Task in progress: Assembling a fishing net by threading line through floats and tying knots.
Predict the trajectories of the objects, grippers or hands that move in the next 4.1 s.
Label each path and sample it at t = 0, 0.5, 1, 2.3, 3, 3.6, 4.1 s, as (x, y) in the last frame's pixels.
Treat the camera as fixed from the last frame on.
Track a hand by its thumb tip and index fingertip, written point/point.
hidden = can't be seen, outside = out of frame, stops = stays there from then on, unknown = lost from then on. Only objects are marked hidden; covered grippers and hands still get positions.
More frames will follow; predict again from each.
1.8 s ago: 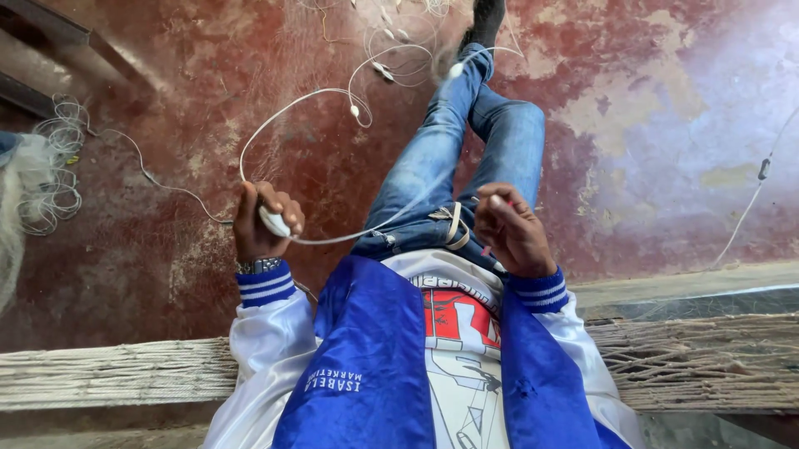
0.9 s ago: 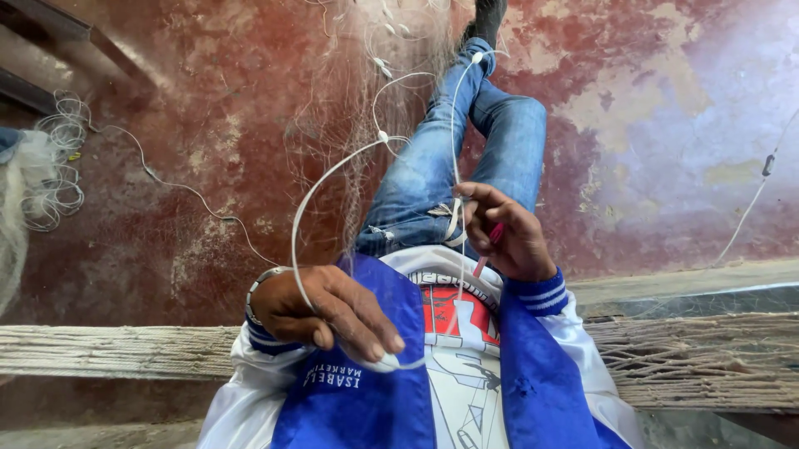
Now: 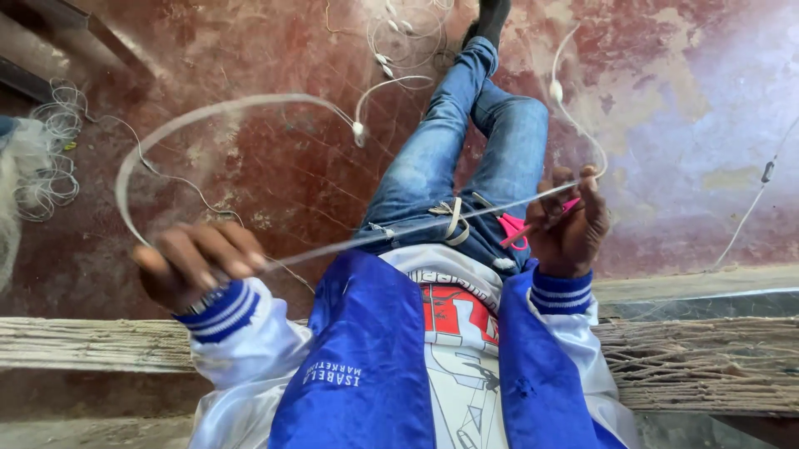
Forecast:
fishing net with white line and floats: (399, 232) (373, 201) (367, 203) (375, 203) (371, 197) (369, 198) (377, 207)
left hand: (137, 256)/(209, 286) (167, 203)/(187, 202) (160, 205)/(184, 202) (159, 206)/(183, 206) (168, 193)/(187, 197) (168, 198)/(176, 201) (162, 200)/(174, 205)
right hand: (586, 181)/(589, 177) (562, 170)/(571, 173) (585, 164)/(582, 173) (589, 186)/(596, 166) (580, 171)/(583, 171) (582, 181)/(585, 174) (596, 183)/(597, 175)

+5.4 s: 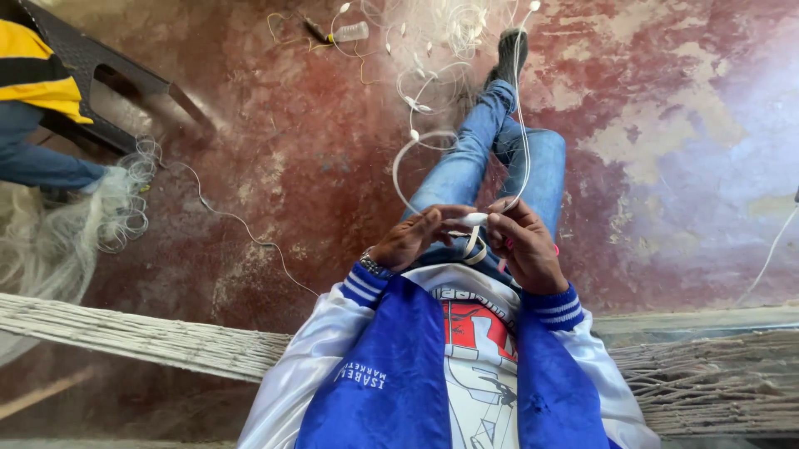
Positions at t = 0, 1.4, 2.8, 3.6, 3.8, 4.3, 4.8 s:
fishing net with white line and floats: (472, 220) (397, 237) (490, 233) (428, 218) (444, 162) (486, 190) (417, 202)
pink netting needle: (508, 247) (558, 234) (508, 259) (528, 165) (566, 206) (570, 231) (553, 235)
small dark metal blade: hidden (573, 213) hidden (547, 120) (591, 167) (599, 204) (572, 207)
left hand: (439, 210)/(469, 206) (199, 242)/(218, 238) (463, 246)/(490, 232) (340, 230)/(395, 235) (345, 172)/(374, 154) (351, 173)/(376, 165) (266, 209)/(281, 199)
right hand: (492, 217)/(492, 206) (584, 187)/(581, 197) (517, 220)/(515, 211) (554, 101)/(551, 103) (622, 162)/(609, 148) (618, 193)/(606, 189) (582, 193)/(578, 192)

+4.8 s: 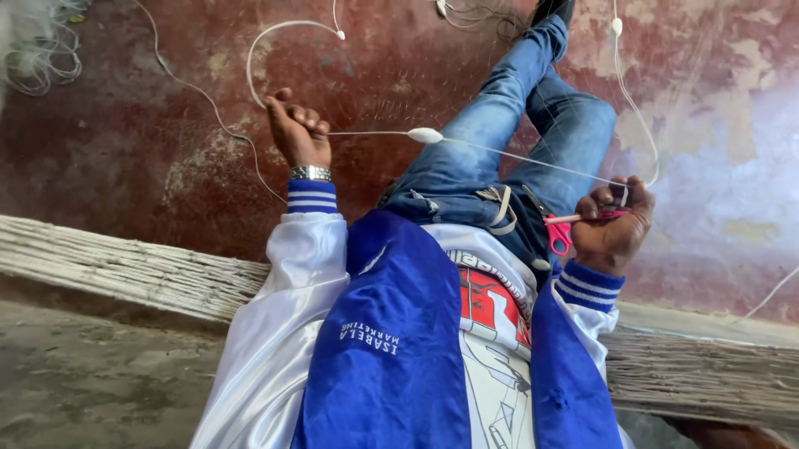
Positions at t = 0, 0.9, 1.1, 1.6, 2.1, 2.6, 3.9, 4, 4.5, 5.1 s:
fishing net with white line and floats: (456, 142) (442, 168) (442, 169) (459, 145) (504, 127) (561, 190) (471, 164) (467, 165) (441, 160) (420, 148)
pink netting needle: (587, 217) (620, 227) (621, 227) (626, 223) (608, 219) (578, 227) (567, 229) (562, 229) (551, 235) (552, 232)
small dark metal blade: (619, 195) (662, 224) (664, 226) (661, 208) hidden hidden hidden hidden hidden hidden
left hand: (266, 97)/(285, 89) (152, 99)/(166, 81) (157, 96)/(171, 79) (129, 86)/(144, 81) (257, 59)/(267, 65) (517, 151)/(539, 171) (322, 86)/(343, 100) (315, 87)/(336, 99) (262, 84)/(285, 86) (198, 82)/(215, 80)
right hand: (637, 183)/(632, 180) (681, 208)/(683, 210) (682, 212)/(683, 212) (678, 202)/(678, 204) (633, 184)/(637, 174) (598, 195)/(603, 185) (591, 196)/(587, 185) (577, 195)/(588, 173) (535, 206)/(549, 187) (571, 191)/(584, 183)

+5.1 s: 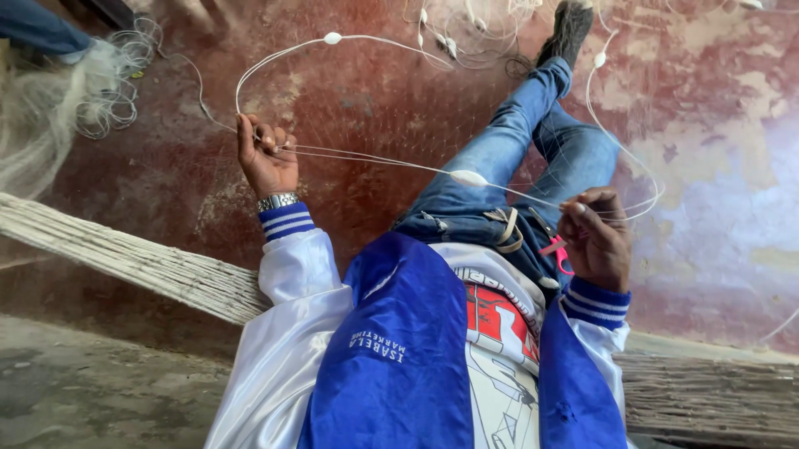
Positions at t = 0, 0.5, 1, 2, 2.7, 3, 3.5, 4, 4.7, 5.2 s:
fishing net with white line and floats: (431, 170) (432, 162) (432, 154) (526, 170) (528, 183) (477, 167) (453, 171) (459, 177) (448, 174) (455, 178)
pink netting needle: (558, 246) (572, 242) (614, 243) (578, 241) (598, 233) (579, 236) (572, 239) (571, 240) (571, 243) (553, 245)
left hand: (239, 117)/(254, 115) (202, 119)/(214, 117) (209, 120)/(217, 120) (388, 114)/(402, 111) (426, 120)/(443, 119) (332, 108)/(351, 98) (289, 121)/(303, 111) (290, 122)/(305, 113) (261, 119)/(270, 115) (307, 113)/(320, 105)
right hand: (574, 206)/(586, 198) (589, 202)/(599, 196) (641, 208)/(653, 211) (584, 209)/(596, 199) (633, 203)/(643, 197) (608, 195)/(605, 192) (603, 197)/(602, 195) (603, 197)/(603, 200) (582, 213)/(598, 189) (562, 219)/(583, 206)

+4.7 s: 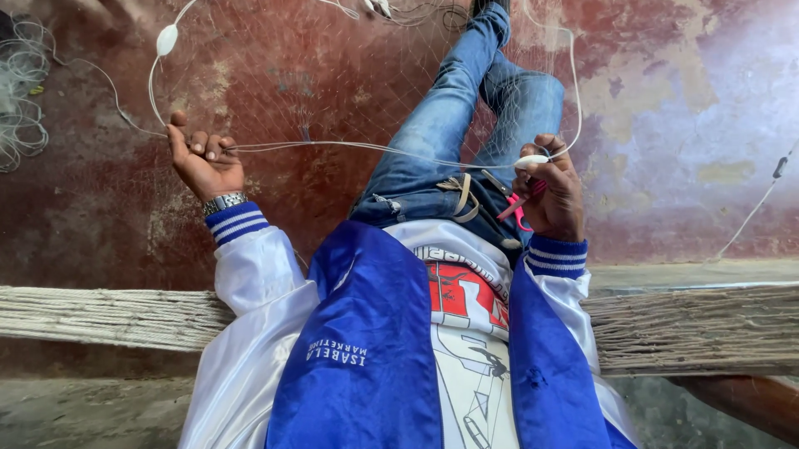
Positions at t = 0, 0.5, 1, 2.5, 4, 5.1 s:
fishing net with white line and floats: (387, 150) (394, 153) (468, 183) (408, 180) (458, 202) (394, 179)
pink netting needle: (522, 201) (505, 207) (500, 210) (572, 205) hidden hidden
left hand: (168, 123)/(179, 116) (217, 108)/(231, 96) (428, 153)/(454, 142) (192, 137)/(208, 117) (357, 111)/(394, 127) (378, 152)/(396, 137)
right hand: (528, 168)/(540, 140) (509, 178)/(527, 162) (507, 175)/(500, 162) (634, 161)/(631, 154) (586, 168)/(572, 141) (487, 181)/(493, 153)

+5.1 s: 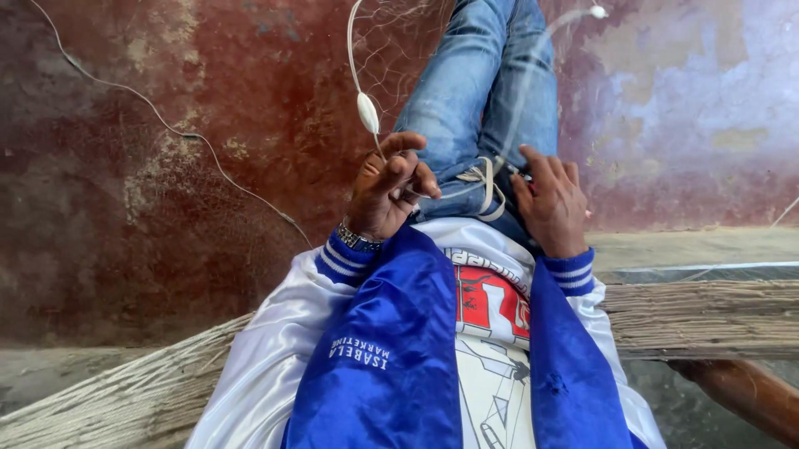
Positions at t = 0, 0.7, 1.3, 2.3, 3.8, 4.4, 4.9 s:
fishing net with white line and floats: (418, 193) (380, 178) (358, 169) (360, 187) (361, 176) stops
pink netting needle: hidden (519, 222) (483, 202) (480, 206) (487, 196) (465, 206) hidden
small dark metal blade: hidden (522, 168) (440, 172) (437, 173) (448, 162) (430, 167) (444, 159)
left hand: (401, 164)/(420, 142) (356, 136)/(362, 143) (360, 147)/(377, 152) (352, 156)/(366, 174) (367, 176)/(375, 196) (382, 180)/(393, 204) (371, 164)/(381, 185)
right hand: (514, 180)/(524, 148) (514, 181)/(515, 175) (449, 183)/(445, 179) (446, 181)/(447, 178) (455, 169)/(461, 166) (435, 177)/(437, 173) (447, 172)/(443, 157)

